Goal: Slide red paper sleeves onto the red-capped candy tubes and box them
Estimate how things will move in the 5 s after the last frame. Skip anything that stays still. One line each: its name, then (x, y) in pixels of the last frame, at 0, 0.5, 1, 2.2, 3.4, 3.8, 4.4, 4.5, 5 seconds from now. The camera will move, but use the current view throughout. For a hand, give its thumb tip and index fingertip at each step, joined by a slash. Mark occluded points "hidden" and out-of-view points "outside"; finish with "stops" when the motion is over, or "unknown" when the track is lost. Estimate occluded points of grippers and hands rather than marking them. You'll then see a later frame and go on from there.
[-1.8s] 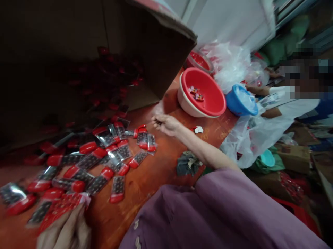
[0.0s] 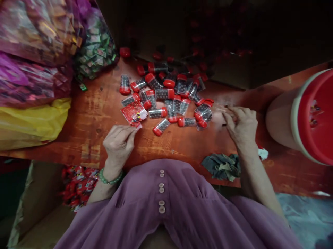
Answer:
red-capped clear candy tube: (161, 127) (160, 131) (158, 140) (159, 146) (171, 139) (179, 151) (158, 159) (157, 160) (152, 155)
red printed paper sleeve: (135, 121) (147, 137) (144, 145) (144, 148) (157, 133) (165, 146) (141, 154) (139, 154) (136, 149)
left hand: (137, 130)/(137, 131) (147, 141)/(148, 139) (148, 147)/(146, 145) (142, 150)/(148, 139) (171, 139)/(168, 138) (182, 150)/(178, 144) (150, 162)/(152, 154) (149, 161)/(151, 154) (143, 158)/(144, 151)
right hand: (221, 114)/(221, 109) (160, 133)/(159, 128) (156, 148)/(150, 136) (154, 154)/(152, 144) (174, 147)/(170, 137) (182, 159)/(179, 143) (159, 167)/(157, 155) (157, 167)/(155, 154) (153, 161)/(149, 149)

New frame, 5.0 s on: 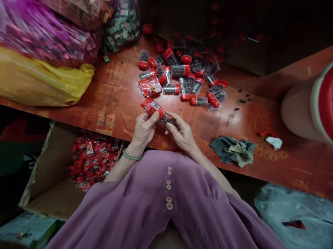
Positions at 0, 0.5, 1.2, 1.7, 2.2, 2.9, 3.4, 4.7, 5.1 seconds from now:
red-capped clear candy tube: (166, 118) (166, 117) (165, 113) (168, 113) (164, 110) (148, 118) hidden hidden hidden
red printed paper sleeve: (152, 108) (154, 105) (158, 102) (159, 103) (159, 107) (147, 117) hidden hidden hidden
red-capped clear candy tube: (172, 90) (172, 90) (172, 90) (172, 90) (172, 90) (172, 90) (172, 90) (180, 87) (187, 90)
left hand: (160, 113)/(159, 113) (162, 110)/(163, 113) (163, 107)/(165, 115) (165, 108)/(164, 108) (164, 108)/(167, 114) (153, 119)/(156, 119) (102, 137)/(95, 129) (153, 85)/(153, 87) (155, 90)/(154, 93)
right hand: (167, 124)/(164, 113) (165, 122)/(167, 111) (166, 116)/(166, 110) (165, 117)/(166, 107) (167, 113)/(169, 112) (151, 126)/(157, 125) (162, 102)/(157, 99) (174, 89)/(174, 76) (186, 91)/(188, 83)

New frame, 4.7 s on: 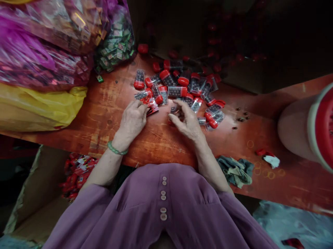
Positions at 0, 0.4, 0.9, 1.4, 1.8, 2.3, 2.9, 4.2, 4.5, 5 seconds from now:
red-capped clear candy tube: (177, 111) (184, 115) (173, 129) (171, 142) (165, 146) (175, 143) (181, 139) (173, 131) stops
red printed paper sleeve: (151, 105) (148, 109) (156, 132) (158, 142) (157, 147) (162, 141) (167, 132) (161, 122) stops
left hand: (148, 108)/(150, 108) (151, 117)/(150, 119) (157, 132)/(154, 132) (162, 143)/(161, 142) (159, 148)/(159, 146) (160, 138)/(162, 138) (175, 139)/(170, 137) (168, 127)/(166, 129) (166, 126)/(162, 127) (169, 128)/(166, 128)
right hand: (170, 115)/(171, 101) (183, 119)/(186, 108) (172, 132)/(169, 125) (172, 145)/(165, 140) (166, 150)/(155, 145) (172, 148)/(168, 139) (174, 143)/(173, 130) (167, 134)/(168, 125) (165, 136)/(165, 125) (165, 133)/(165, 125)

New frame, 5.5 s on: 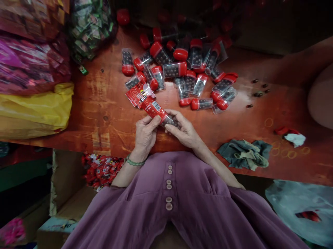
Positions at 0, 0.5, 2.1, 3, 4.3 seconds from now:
red-capped clear candy tube: (158, 78) (158, 78) (158, 78) hidden (191, 113)
red printed paper sleeve: (139, 95) (139, 95) (139, 95) (138, 89) (150, 103)
right hand: (165, 126)/(162, 112) (164, 126)/(160, 113) (152, 103)/(142, 94) (146, 80)/(147, 70) (189, 117)/(193, 109)

